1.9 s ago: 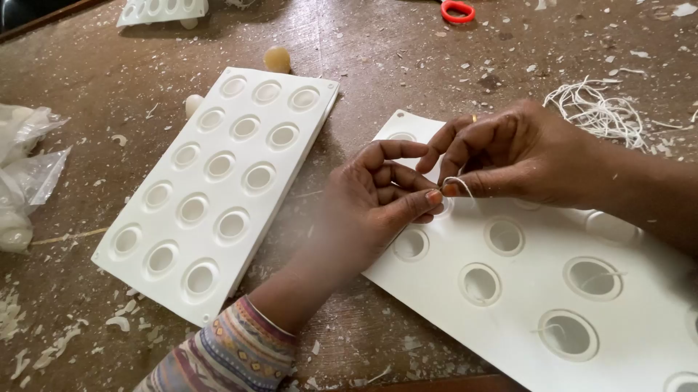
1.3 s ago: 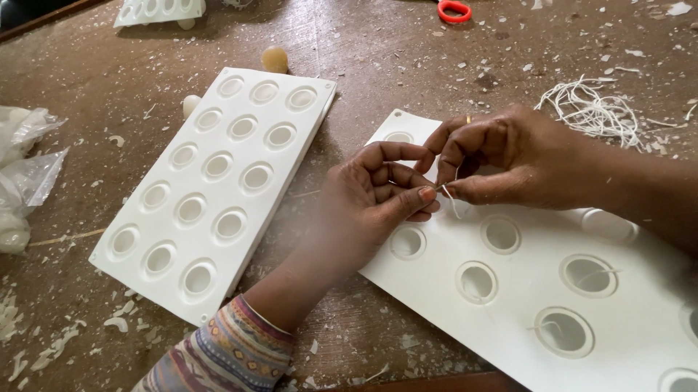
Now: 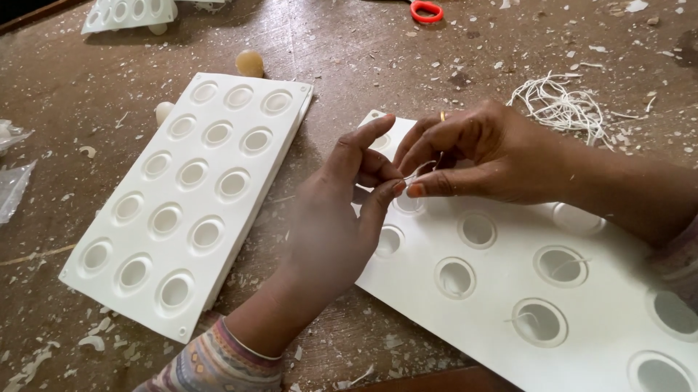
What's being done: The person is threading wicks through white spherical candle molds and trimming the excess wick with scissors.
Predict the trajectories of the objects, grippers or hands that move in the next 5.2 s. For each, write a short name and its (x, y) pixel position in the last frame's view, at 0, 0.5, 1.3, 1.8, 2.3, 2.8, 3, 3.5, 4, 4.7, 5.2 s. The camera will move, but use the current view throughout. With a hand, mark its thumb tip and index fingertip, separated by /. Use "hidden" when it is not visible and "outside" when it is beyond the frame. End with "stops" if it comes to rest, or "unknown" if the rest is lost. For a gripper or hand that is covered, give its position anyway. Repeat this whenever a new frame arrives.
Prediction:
long metal needle: (401, 183) (406, 127) (436, 208) (442, 142) (435, 152) (427, 158) (420, 168) (415, 178) (411, 169) (426, 160) (385, 238)
short white wick: (420, 171) (446, 163) (492, 150) (553, 71) (537, 107) (525, 129) (469, 168) (465, 172) (455, 140) (446, 163) hidden
left hand: (400, 184)/(386, 119) (363, 157)/(345, 100) (278, 112)/(358, 153) (378, 190)/(387, 168) (378, 188)/(387, 162) (381, 192)/(389, 164) (386, 197)/(391, 169) (386, 198)/(393, 167) (374, 199)/(396, 153) (381, 201)/(391, 158) (384, 205)/(385, 172)
right hand: (419, 190)/(400, 182) (456, 93)/(439, 104) (474, 139)/(449, 161) (503, 92)/(524, 114) (497, 112)/(502, 135) (479, 128)/(486, 142) (464, 149)/(462, 162) (434, 181)/(451, 185) (430, 160)/(424, 158) (441, 144)/(434, 149) (422, 177)/(412, 179)

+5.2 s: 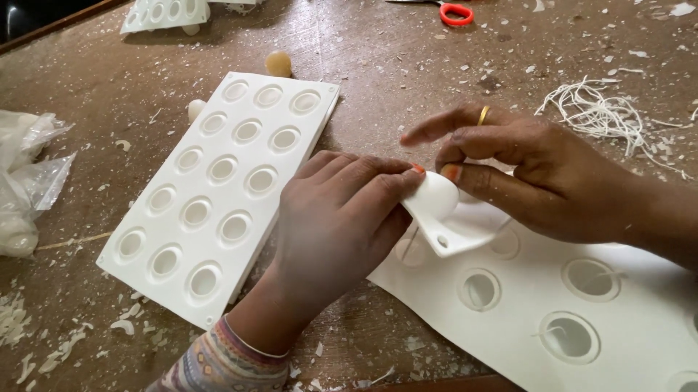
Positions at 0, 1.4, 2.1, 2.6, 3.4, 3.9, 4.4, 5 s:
white silicone candle mold: (534, 264) (529, 254) (532, 254) (530, 253) (530, 253) (534, 253) (531, 238) (531, 238)
long metal needle: (411, 242) (466, 169) (499, 148) (526, 129) (485, 98) (482, 110) (469, 136) hidden
short white wick: hidden (416, 153) (414, 154) (403, 146) stops
left hand: (411, 208)/(415, 175) (406, 175)/(414, 153) (398, 166)/(412, 155) (391, 162)/(399, 149) (375, 159)/(394, 158) (366, 159)/(375, 168) (422, 185)/(436, 159) (404, 176)/(410, 168)
right hand: (453, 182)/(441, 183) (456, 174)/(473, 164) (496, 157)/(505, 134) (528, 140)/(527, 115) (487, 101)/(470, 110) (486, 104)/(469, 112) (478, 121)/(474, 123) (568, 54)/(569, 50)

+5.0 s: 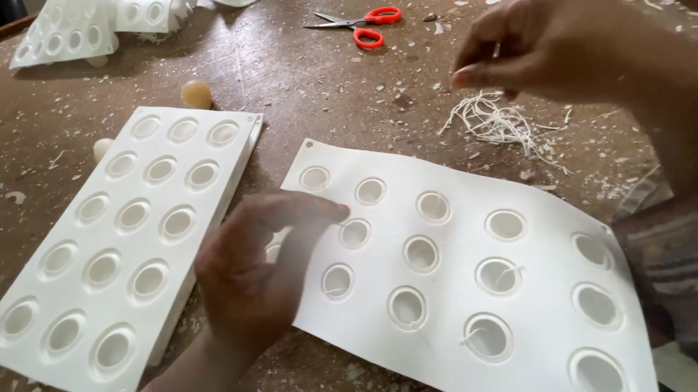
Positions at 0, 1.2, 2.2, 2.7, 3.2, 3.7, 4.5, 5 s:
long metal needle: hidden (307, 240) (314, 241) (333, 262) (315, 245) (314, 242) (315, 243) (325, 245)
short white wick: hidden hidden hidden (345, 217) (354, 212) (355, 206) (353, 202) (359, 204)
bundle of white wicks: (496, 122) (503, 78) (454, 147) (457, 150) (459, 152) (441, 154) (458, 141) (457, 143)
left hand: (316, 220)/(320, 212) (298, 218)/(292, 175) (302, 234)/(307, 180) (353, 245)/(346, 220) (323, 209)/(325, 216) (322, 211)/(328, 212) (323, 213)/(330, 210) (332, 215)/(332, 209)
right hand: (463, 85)/(465, 81) (518, 28)/(524, 23) (496, 117)/(493, 128) (365, 221)/(364, 220) (475, 125)/(467, 110) (454, 169)/(441, 158) (442, 119)/(445, 107) (378, 193)/(362, 174)

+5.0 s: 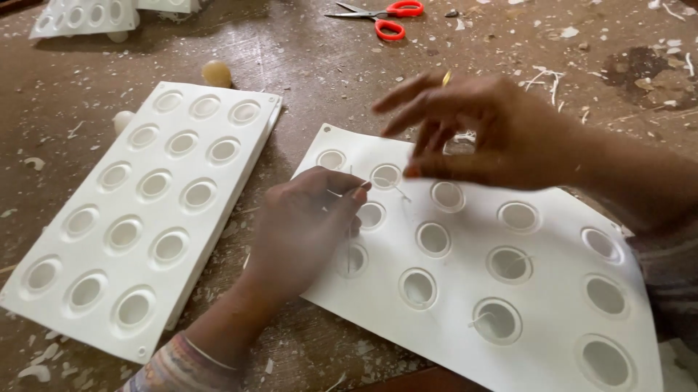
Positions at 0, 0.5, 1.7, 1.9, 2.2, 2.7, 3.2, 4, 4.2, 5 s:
long metal needle: (350, 223) hidden (335, 223) (333, 221) (336, 220) (340, 218) (352, 216) (357, 216) stops
short white wick: (386, 185) (361, 188) (358, 176) (359, 177) (359, 182) (395, 158) (393, 156) (387, 164) stops
left hand: (360, 194)/(358, 189) (358, 199)/(361, 195) (357, 194)/(355, 179) (355, 191)/(356, 187) (350, 185)/(357, 193) (350, 181)/(364, 187) (357, 197)/(358, 192) (362, 203)/(360, 196) stops
right hand: (412, 172)/(397, 152) (371, 203)/(351, 183) (377, 180)/(375, 167) (371, 187)/(367, 171) (368, 195)/(356, 185) (383, 178)/(381, 172) (380, 174)/(377, 165) (377, 175)/(382, 171) stops

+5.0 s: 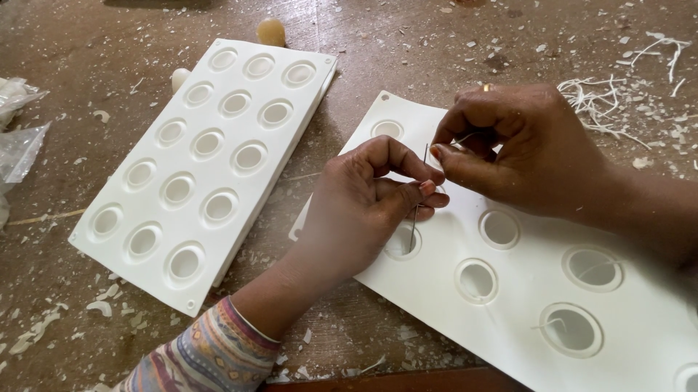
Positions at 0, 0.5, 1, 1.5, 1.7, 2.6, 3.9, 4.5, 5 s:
white silicone candle mold: (527, 248) (527, 248) (527, 248) (527, 248) (527, 248) (527, 248) (556, 247) (564, 241) (570, 242)
long metal needle: (419, 198) (418, 199) (413, 194) (414, 198) (410, 192) (428, 165) (469, 89) (473, 100) (462, 132)
short white wick: (454, 144) (453, 144) (432, 165) (434, 164) (433, 153) (455, 180) (512, 60) (510, 63) (492, 105)
left hand: (429, 186)/(425, 178) (428, 187)/(425, 177) (414, 184)/(423, 178) (417, 189)/(424, 182) (412, 184)/(418, 178) (428, 183)/(417, 158) (434, 211)/(433, 212) (436, 223)/(436, 219) (439, 228)/(430, 223)
right hand: (439, 155)/(445, 151) (438, 154)/(443, 152) (454, 121)/(433, 119) (439, 152)/(435, 155) (446, 153)/(450, 158) (437, 154)/(433, 159) (500, 7)/(478, 26) (507, 20)/(500, 36) (473, 70)/(479, 87)

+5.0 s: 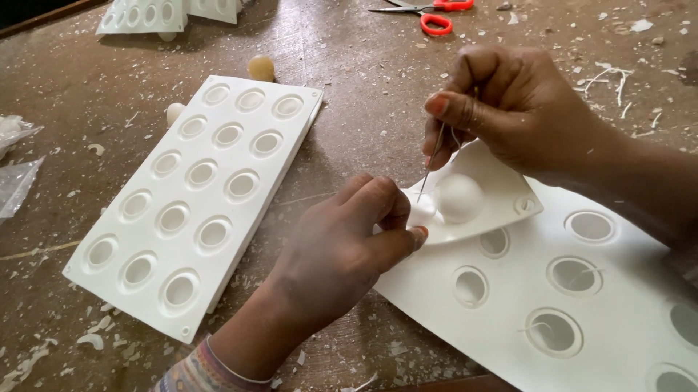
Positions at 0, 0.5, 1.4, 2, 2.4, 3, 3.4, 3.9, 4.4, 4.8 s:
white silicone candle mold: (532, 256) (532, 258) (520, 251) (514, 250) (516, 250) (515, 250) (516, 249) (516, 246) (517, 249) (510, 247)
long metal needle: (432, 158) (419, 173) (378, 173) hidden hidden hidden hidden hidden hidden hidden
short white wick: (455, 135) (427, 169) (351, 125) (338, 145) (330, 158) (336, 164) hidden hidden hidden hidden
left hand: (415, 247)/(406, 242) (395, 211)/(382, 209) (370, 169)/(378, 152) (353, 172)/(367, 174) (358, 168)/(374, 188) (364, 172)/(370, 194) (361, 185)/(363, 181) (367, 187)/(372, 187) (350, 162)/(372, 196) (358, 186)/(370, 188)
right hand: (438, 105)/(444, 118) (414, 148)/(421, 167) (397, 191)/(380, 180) (394, 193)/(380, 178) (396, 193)/(381, 181) (395, 201)/(385, 188) (395, 193)/(382, 179) (396, 186)/(384, 174) (391, 183)/(399, 176) (388, 193)/(398, 183)

